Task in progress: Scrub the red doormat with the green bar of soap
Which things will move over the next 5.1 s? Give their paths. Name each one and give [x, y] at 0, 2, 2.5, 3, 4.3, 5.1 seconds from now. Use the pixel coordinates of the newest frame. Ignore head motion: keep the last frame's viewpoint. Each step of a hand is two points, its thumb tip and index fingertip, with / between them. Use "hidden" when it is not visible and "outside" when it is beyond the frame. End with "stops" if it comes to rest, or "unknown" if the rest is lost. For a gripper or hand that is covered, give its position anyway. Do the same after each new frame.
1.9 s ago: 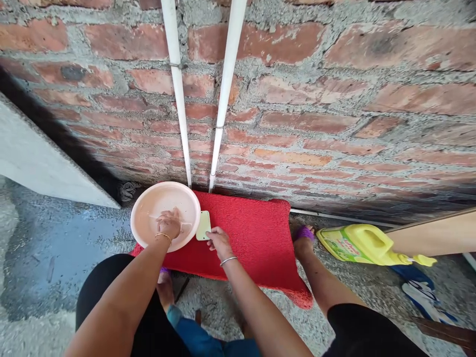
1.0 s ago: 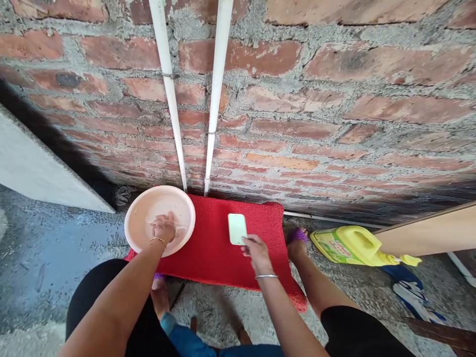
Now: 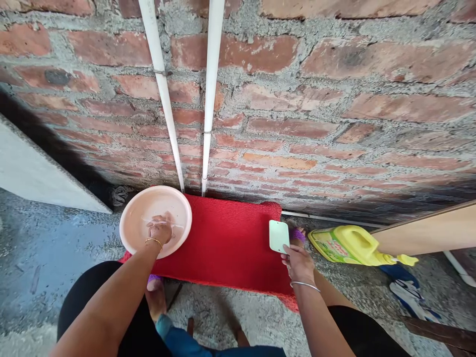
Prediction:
light green bar of soap: [279, 236] [208, 203] [288, 224] [234, 246] [191, 239] [206, 262]
left hand: [172, 234]/[167, 213] [171, 235]/[166, 213] [175, 232]/[167, 212] [173, 230]/[166, 213] [163, 241]/[163, 220] [171, 236]/[167, 217]
right hand: [279, 243]/[287, 245] [213, 205]/[216, 206] [285, 223]/[292, 228] [241, 251]/[245, 253] [181, 242]/[186, 237] [207, 267]/[207, 264]

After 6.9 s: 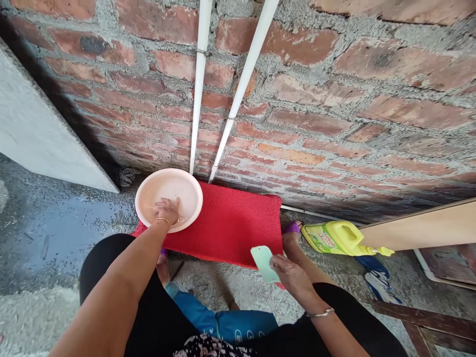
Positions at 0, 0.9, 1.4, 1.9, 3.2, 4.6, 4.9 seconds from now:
light green bar of soap: [265, 264] [292, 254] [245, 248] [254, 240] [234, 218] [292, 236] [232, 209]
right hand: [269, 264]/[266, 267] [297, 256]/[294, 253] [245, 242]/[247, 237] [260, 242]/[255, 240] [239, 219]/[236, 217] [285, 237]/[285, 242] [232, 213]/[234, 218]

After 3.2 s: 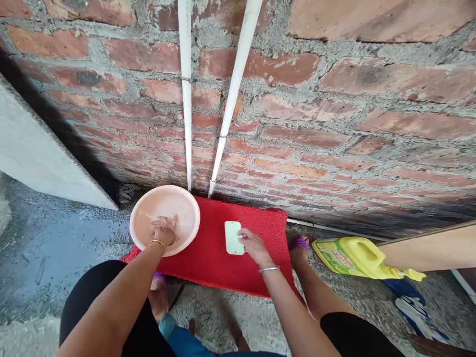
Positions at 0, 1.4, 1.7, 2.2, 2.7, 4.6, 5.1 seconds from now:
light green bar of soap: [234, 238] [299, 258] [232, 227] [226, 222] [277, 239] [215, 220] [286, 242]
right hand: [240, 239]/[237, 236] [291, 259]/[293, 266] [231, 232]/[234, 238] [231, 227]/[232, 231] [277, 242]/[276, 246] [219, 224]/[220, 227] [287, 247]/[286, 250]

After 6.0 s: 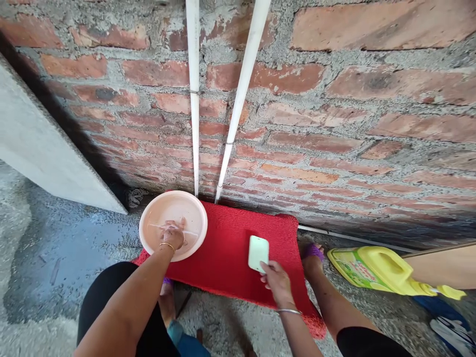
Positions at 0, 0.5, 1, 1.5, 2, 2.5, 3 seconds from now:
light green bar of soap: [258, 254] [221, 258] [261, 269] [218, 282] [255, 292] [301, 299] [317, 300]
right hand: [261, 261]/[262, 265] [221, 262]/[227, 269] [261, 275]/[266, 282] [219, 285]/[224, 292] [259, 294]/[260, 295] [302, 311]/[308, 314] [325, 309]/[326, 310]

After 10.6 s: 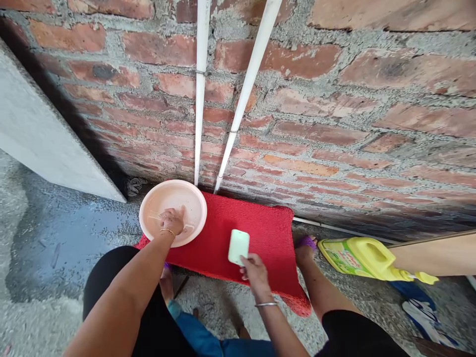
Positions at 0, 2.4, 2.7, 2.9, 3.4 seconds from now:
light green bar of soap: [239, 247] [241, 263] [198, 243] [198, 244] [283, 273]
right hand: [239, 254]/[245, 259] [240, 265]/[251, 271] [192, 251]/[200, 252] [194, 252]/[201, 252] [278, 279]/[289, 286]

